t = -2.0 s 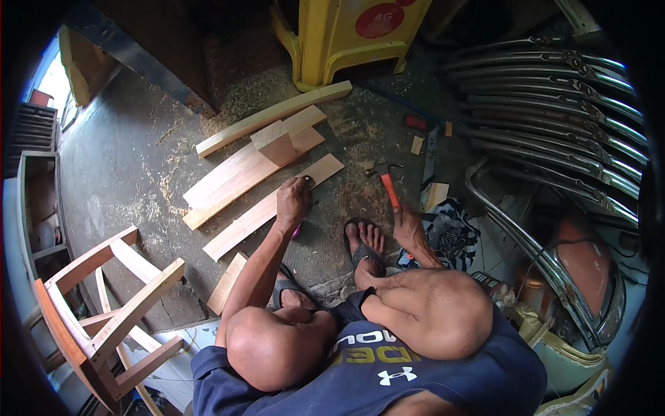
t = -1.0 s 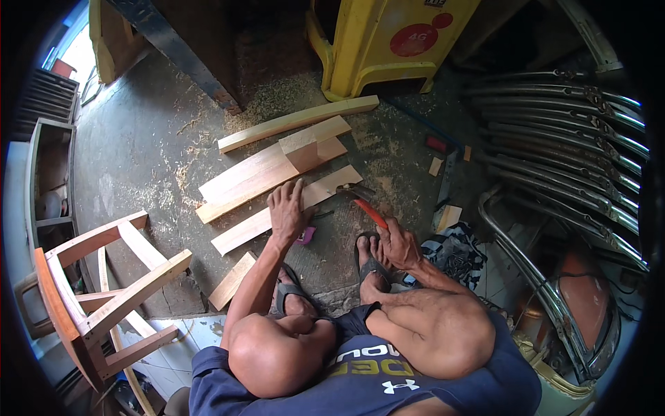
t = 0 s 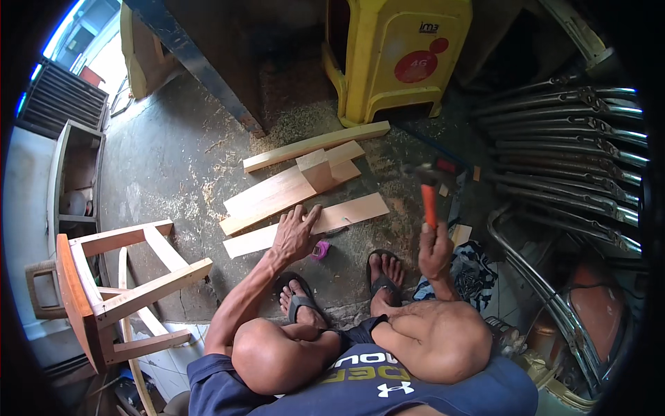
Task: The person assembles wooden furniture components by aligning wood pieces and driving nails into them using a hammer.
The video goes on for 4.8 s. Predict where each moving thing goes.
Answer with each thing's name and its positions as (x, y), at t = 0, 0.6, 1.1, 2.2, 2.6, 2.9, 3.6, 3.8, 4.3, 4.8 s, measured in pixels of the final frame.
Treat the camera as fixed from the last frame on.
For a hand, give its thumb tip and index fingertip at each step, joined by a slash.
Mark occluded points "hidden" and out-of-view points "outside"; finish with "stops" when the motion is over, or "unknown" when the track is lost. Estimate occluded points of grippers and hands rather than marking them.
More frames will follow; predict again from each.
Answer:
claw hammer with orange handle: (429, 203) (433, 206) (426, 207) (402, 207) (400, 208) (402, 202) (392, 104) (560, 153) (362, 161) (384, 153)
curved wooden plank with nails: (306, 224) (268, 164) (271, 168) (267, 168) (267, 168) (271, 167) (259, 177) (265, 175) (257, 172) (258, 174)
left hand: (322, 232)/(319, 202) (295, 171)/(275, 142) (298, 174)/(285, 137) (303, 172)/(283, 137) (303, 172)/(284, 138) (304, 173)/(286, 140) (303, 175)/(289, 143) (317, 169)/(302, 138) (307, 169)/(289, 138) (306, 170)/(290, 139)
right hand: (429, 225)/(429, 221) (420, 228)/(423, 225) (412, 230)/(418, 228) (398, 233)/(401, 227) (396, 234)/(400, 229) (397, 228)/(400, 221) (435, 155)/(427, 148) (479, 171)/(462, 164) (388, 185)/(392, 172) (398, 182)/(402, 175)

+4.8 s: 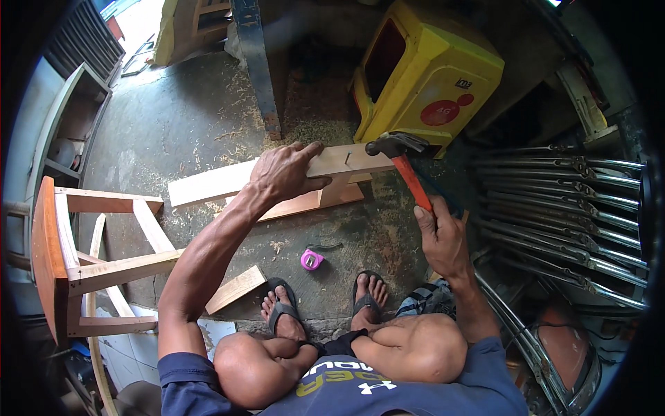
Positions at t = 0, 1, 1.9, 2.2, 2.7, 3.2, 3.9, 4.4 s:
claw hammer with orange handle: (412, 182) (423, 179) (402, 172) (630, 185) (390, 177) (402, 166) (395, 183) (411, 175)
right hand: (420, 209)/(422, 203) (423, 207)/(431, 204) (407, 204)/(414, 207) (529, 195)/(498, 214) (415, 203)/(420, 207) (408, 203)/(408, 199) (414, 207)/(418, 214) (407, 211)/(411, 219)

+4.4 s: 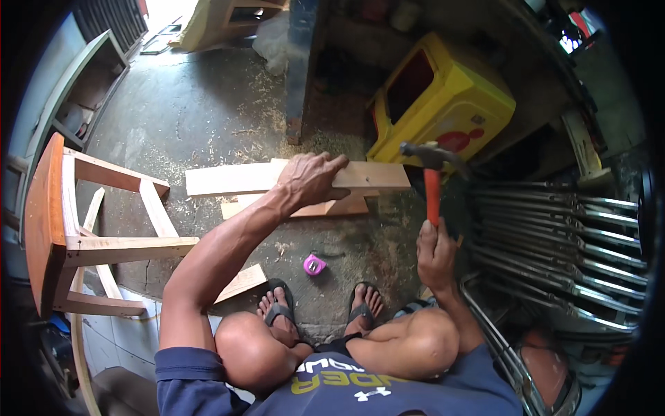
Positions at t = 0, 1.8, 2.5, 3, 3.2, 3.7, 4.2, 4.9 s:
claw hammer with orange handle: (432, 194) (408, 251) stops
curved wooden plank with nails: (298, 177) (298, 167) (283, 163) (283, 167) (309, 171) (304, 174) stops
left hand: (346, 192)/(341, 162) (342, 190)/(338, 163) (328, 182)/(327, 147) (332, 182)/(333, 148) (362, 200)/(365, 163) (341, 291)/(349, 276) (319, 295)/(332, 279) (392, 292)/(407, 273)
right hand: (420, 226)/(421, 235) (403, 271)/(408, 263) (439, 332)/(441, 331) (415, 343)/(418, 341) (419, 343)/(418, 344) (427, 335)/(426, 337) (414, 344)/(421, 339) (429, 299)/(431, 298)

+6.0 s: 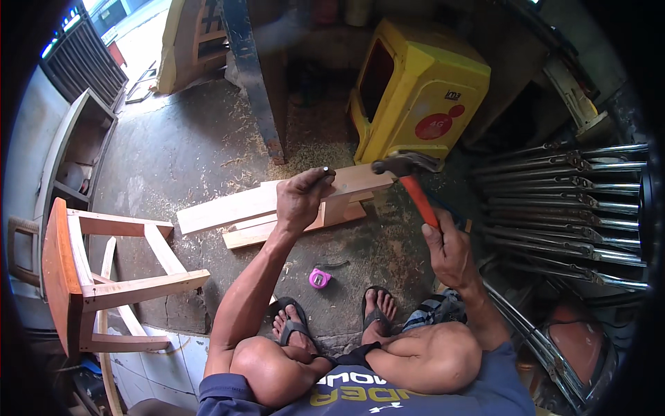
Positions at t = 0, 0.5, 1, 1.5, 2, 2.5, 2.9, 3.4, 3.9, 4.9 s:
claw hammer with orange handle: (418, 198) (391, 171) (394, 223) (417, 210) (398, 217) (385, 182) (397, 171) (509, 211) (558, 136) (406, 202)
steel nail: (325, 171) (328, 180) (326, 185) stops
left hand: (327, 179)/(329, 173) (331, 182)/(333, 175) (326, 209)/(321, 162) (328, 202)/(311, 190) (335, 198)/(333, 191) (342, 203)/(337, 192) (344, 202)/(340, 192) (354, 209)/(349, 198) (341, 207)/(337, 196) (341, 212)/(335, 197)
right hand: (426, 227)/(428, 215) (406, 210)/(409, 196) (406, 242)/(408, 227) (413, 234)/(414, 237) (408, 239)/(410, 236) (423, 213)/(421, 207) (414, 200)/(423, 213) (494, 229)/(477, 233) (438, 206)/(441, 221) (397, 232)/(405, 234)

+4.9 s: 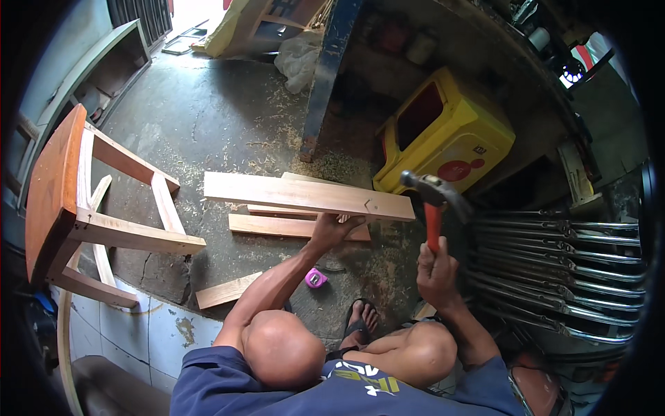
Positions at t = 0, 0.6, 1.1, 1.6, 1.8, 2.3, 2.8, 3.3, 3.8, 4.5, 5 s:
claw hammer with orange handle: (432, 225) (423, 224) (414, 218) (417, 233) (429, 231) (422, 235) (413, 242) (516, 260) (448, 211) (389, 315) (396, 304)
curved wooden plank with nails: (310, 194) (311, 196) (307, 196) (312, 197) (312, 196) (311, 204) (310, 198) (308, 199) (310, 205) (308, 195) (303, 134)
wooden plank with short crosspiece: (306, 213) (306, 213) (306, 213) (306, 213) (306, 213) (306, 213) (306, 213) (306, 213) (306, 213) (308, 212) (216, 138)
left hand: (361, 223)/(358, 208) (364, 224)/(361, 209) (360, 221)/(358, 206) (366, 226)/(364, 212) (364, 221)/(362, 208) (360, 224)/(360, 212) (364, 222)/(365, 213) (352, 226)/(354, 219) (356, 229)/(355, 220) (368, 223)/(369, 211) (310, 206)/(315, 200)
right hand: (417, 248)/(421, 252) (417, 250)/(419, 253) (415, 249)/(418, 254) (427, 258)/(432, 262) (424, 248)/(422, 257) (423, 252)/(425, 259) (413, 264)/(418, 272) (492, 261)/(458, 266) (444, 243)/(439, 263) (400, 321)/(403, 324) (394, 318)/(400, 315)

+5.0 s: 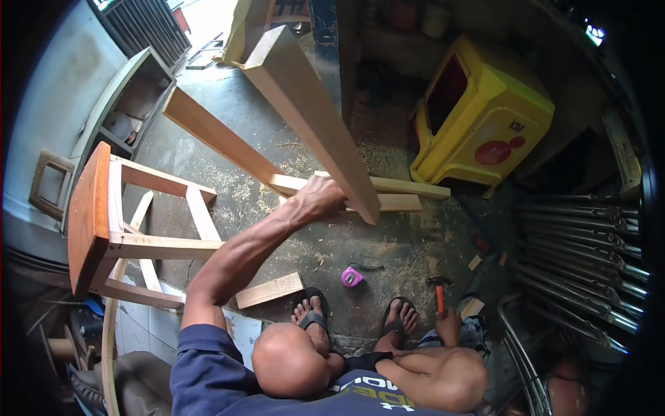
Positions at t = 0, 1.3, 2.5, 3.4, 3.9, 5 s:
curved wooden plank with nails: (322, 130) (273, 196) (274, 181) (256, 131) (308, 198) (299, 203)
wooden plank with short crosspiece: (237, 148) (250, 119) (262, 128) (292, 179) (314, 216) (315, 224)
plain curved wooden plank: (359, 203) (349, 201) (364, 222) (390, 174) (320, 180) (267, 192)
left hand: (338, 203)/(343, 196) (264, 214)/(268, 209) (305, 270)/(296, 250) (231, 90)/(231, 95) (279, 169)/(290, 166) (268, 190)/(285, 176)
right hand: (438, 313)/(445, 310) (403, 219)/(404, 193) (412, 263)/(415, 242) (438, 261)/(447, 242) (412, 252)/(426, 222) (375, 237)/(381, 203)

